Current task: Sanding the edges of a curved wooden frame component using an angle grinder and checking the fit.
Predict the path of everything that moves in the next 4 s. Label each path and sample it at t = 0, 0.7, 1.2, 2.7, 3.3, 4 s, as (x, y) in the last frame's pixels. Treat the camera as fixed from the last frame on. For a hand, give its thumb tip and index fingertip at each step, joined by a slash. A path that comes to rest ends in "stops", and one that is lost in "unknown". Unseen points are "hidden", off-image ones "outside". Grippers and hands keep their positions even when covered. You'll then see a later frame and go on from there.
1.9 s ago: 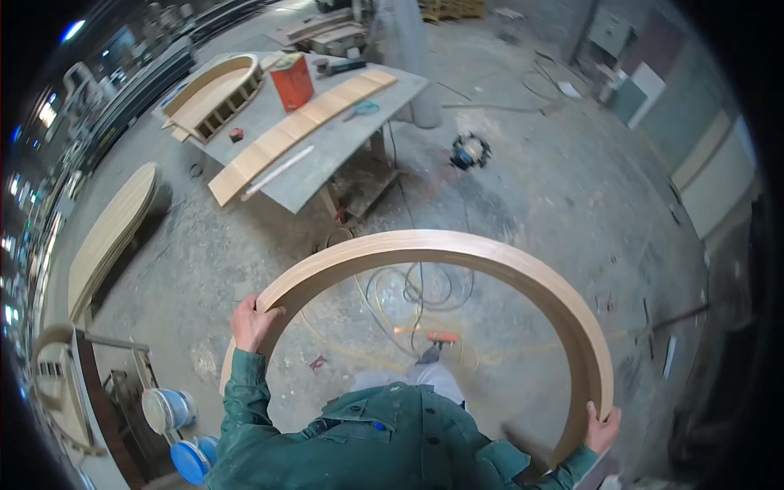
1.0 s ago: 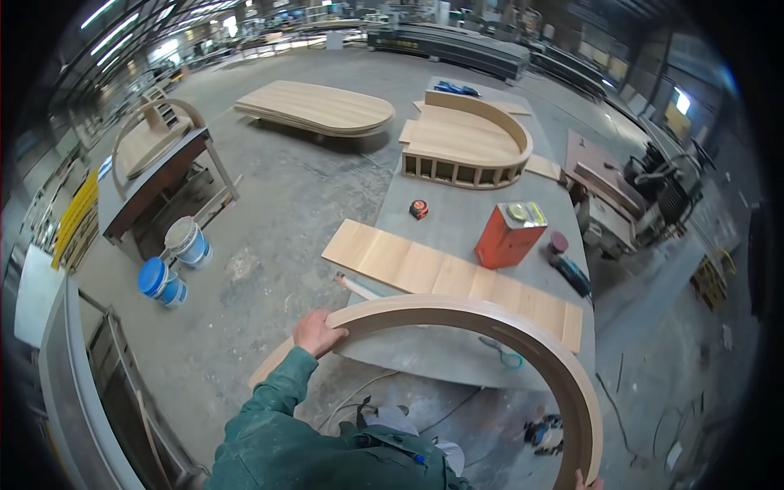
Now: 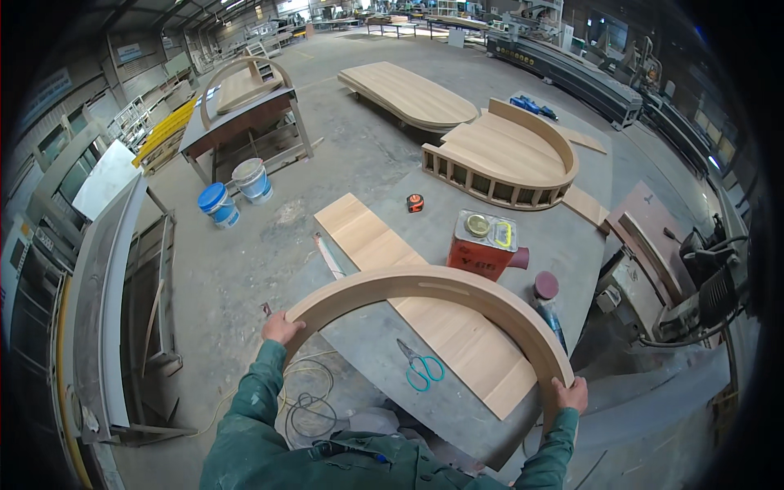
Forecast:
curved wooden frame piece: (429, 281) (465, 277) (475, 281) (528, 306) stops
angle grinder with sanding disc: (550, 314) (550, 314) (550, 314) (550, 314) (564, 309) (590, 483)
left hand: (303, 327)/(290, 321) (307, 325)/(294, 310) (321, 302)/(317, 279) (540, 292)/(540, 265) (561, 285)/(565, 256) (598, 486)/(630, 475)
right hand: (556, 382)/(571, 385) (565, 423)/(593, 417) (561, 440)/(576, 445) (502, 476)/(526, 475) outside (570, 473)/(588, 479)

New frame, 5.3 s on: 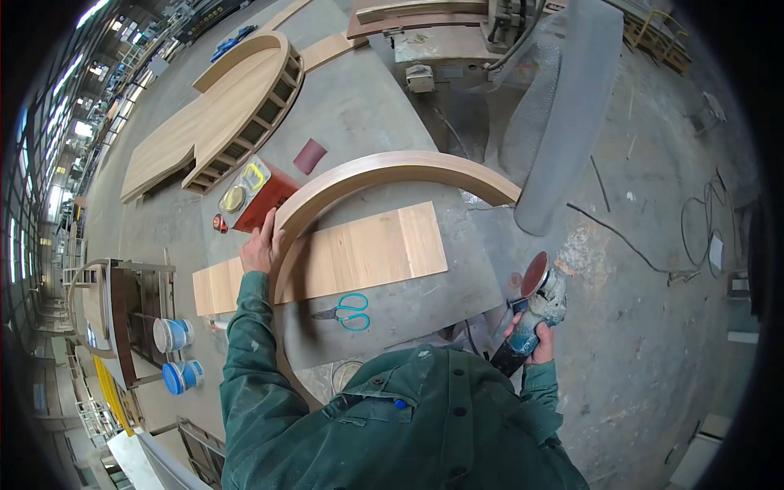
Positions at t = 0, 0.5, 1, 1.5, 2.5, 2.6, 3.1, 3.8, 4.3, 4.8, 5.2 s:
curved wooden frame piece: (294, 218) (298, 225) (303, 216) (322, 183) (309, 192) (312, 190) (319, 180) (314, 191) (315, 191) (299, 207) (298, 211)
angle grinder with sanding disc: (533, 321) (523, 315) (528, 301) (529, 277) (516, 266) (514, 265) (487, 208) (522, 184) (498, 200) stops
left hand: (282, 232)/(271, 209) (289, 256)/(274, 234) (286, 250)/(269, 227) (437, 151)/(431, 126) (449, 149)/(431, 137) stops
right hand: (541, 325)/(523, 314) (531, 315)/(517, 304) (537, 295)/(519, 292) (546, 269)/(524, 268) (535, 254)/(507, 263) (532, 248)/(506, 259) (506, 183)/(481, 197) (533, 153)/(516, 167) (514, 168)/(493, 180) (512, 166)/(486, 182) (512, 166)/(486, 184)

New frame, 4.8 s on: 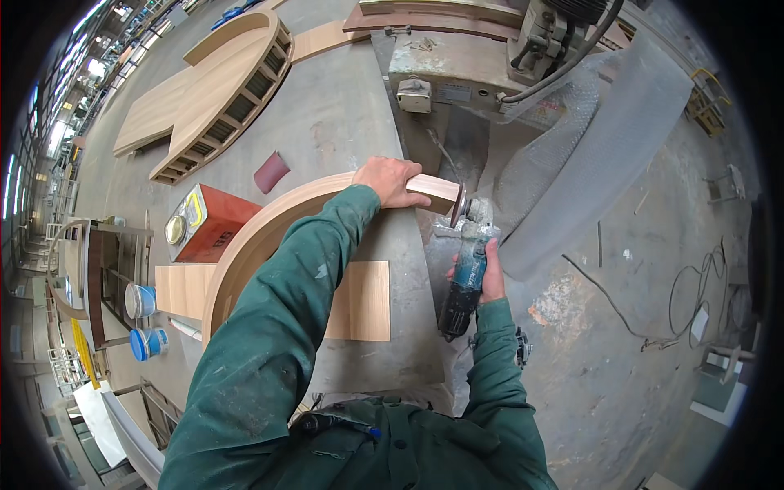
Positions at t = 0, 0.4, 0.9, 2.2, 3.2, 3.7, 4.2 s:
curved wooden frame piece: (241, 247) (240, 252) (240, 250) (245, 242) (237, 283) stops
angle grinder with sanding disc: (469, 263) (468, 262) (464, 264) (465, 275) (489, 373) (482, 371) (474, 375)
left hand: (428, 202)/(410, 181) (429, 202)/(410, 182) (428, 203)/(410, 180) (432, 201)/(413, 179) (435, 205)/(427, 173) (411, 196)/(422, 165) (343, 440)/(352, 422)
right hand: (498, 238)/(463, 246) (497, 237)/(462, 248) (490, 237)/(459, 245) (486, 245)/(458, 260) (513, 368)/(494, 350) (497, 365)/(484, 348) (491, 371)/(473, 356)

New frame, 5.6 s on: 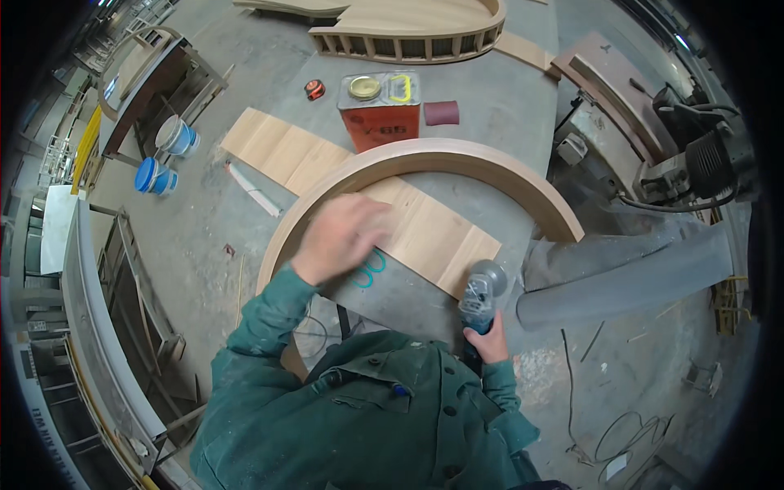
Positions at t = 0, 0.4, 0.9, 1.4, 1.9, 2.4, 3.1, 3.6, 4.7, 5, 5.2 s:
curved wooden frame piece: (355, 170) (355, 170) (355, 170) (355, 170) (347, 187) (321, 181) (301, 179) (325, 165) (425, 85) (438, 100) (434, 103)
angle grinder with sanding disc: (480, 306) (435, 310) (440, 328) stops
red metal glue can: (380, 110) (380, 110) (394, 110) (376, 71) stops
left hand: (383, 237)/(388, 213) (343, 161)/(323, 118) (385, 125)/(360, 84) (341, 131)/(323, 100) (260, 323)/(277, 324) (211, 297)/(244, 305) (235, 355)/(211, 323) (270, 215)/(271, 210) outside (484, 38)/(472, 27) (476, 47)/(468, 31)
right hand: (467, 331)/(483, 310) (434, 327)/(450, 302) (434, 337)/(455, 309) (428, 339)/(455, 308) (569, 250)/(598, 252) (591, 200)/(606, 193) (591, 136)/(606, 132) (597, 163)/(611, 161) (548, 315)/(549, 330) (531, 326)/(525, 338) (526, 326)/(518, 339)

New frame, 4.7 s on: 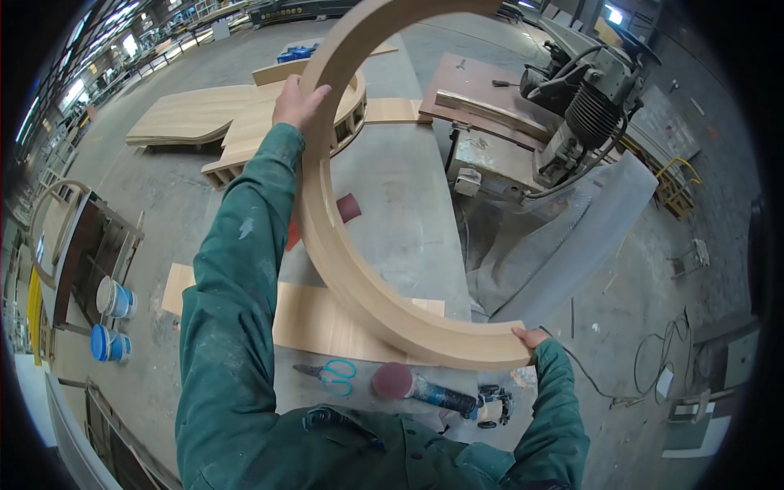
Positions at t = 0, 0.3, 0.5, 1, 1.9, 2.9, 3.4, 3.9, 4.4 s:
curved wooden frame piece: (314, 196) (329, 202) (327, 206) (329, 216) (327, 210) (327, 226) stops
angle grinder with sanding disc: (425, 391) (425, 391) (425, 391) (425, 391) (425, 391) (425, 391) (412, 382) (459, 418) (551, 405)
left hand: (329, 87)/(306, 83) (348, 124)/(333, 116) (344, 133)/(332, 119) (343, 147)/(335, 134) (415, 489)/outside (601, 488)/(608, 487) (441, 459)/(438, 439) (417, 440)/(418, 422) (519, 458)/(525, 419)
right hand: (513, 327)/(522, 337) (505, 344)/(506, 356) (500, 347)/(500, 361) (490, 354)/(494, 367) (518, 327)/(502, 341) (499, 365)/(502, 341) (402, 396)/(408, 362) (447, 442)/(449, 401) (560, 415)/(558, 392)

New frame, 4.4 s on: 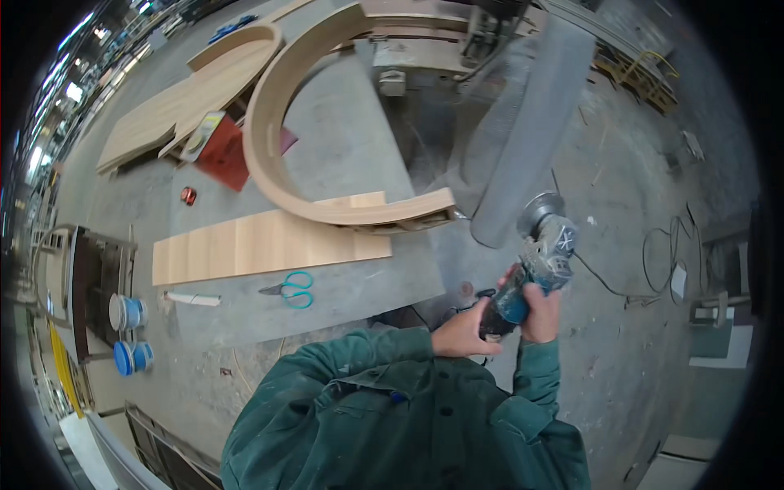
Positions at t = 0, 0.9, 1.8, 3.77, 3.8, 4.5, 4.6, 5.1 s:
curved wooden frame piece: (260, 141) (260, 141) (268, 147) (273, 170) (273, 171) (272, 164) (270, 164) (269, 142)
angle grinder with sanding disc: (524, 282) (505, 298) (497, 286) (493, 280) (493, 280) (491, 280) (488, 280) (481, 286)
left hand: (498, 352)/(498, 304) (481, 354)/(478, 313) (422, 237)/(426, 230) (429, 238)/(431, 226) (428, 239)/(431, 225) (429, 236)/(431, 226) (428, 236)/(430, 226) (424, 240)/(429, 229)
right hand: (527, 286)/(524, 261) (522, 282)/(505, 275) (511, 258)/(487, 267) (501, 249)/(482, 261) (501, 248)/(482, 261) (499, 247)/(479, 263) (495, 250)/(476, 263) (482, 255)/(469, 263)

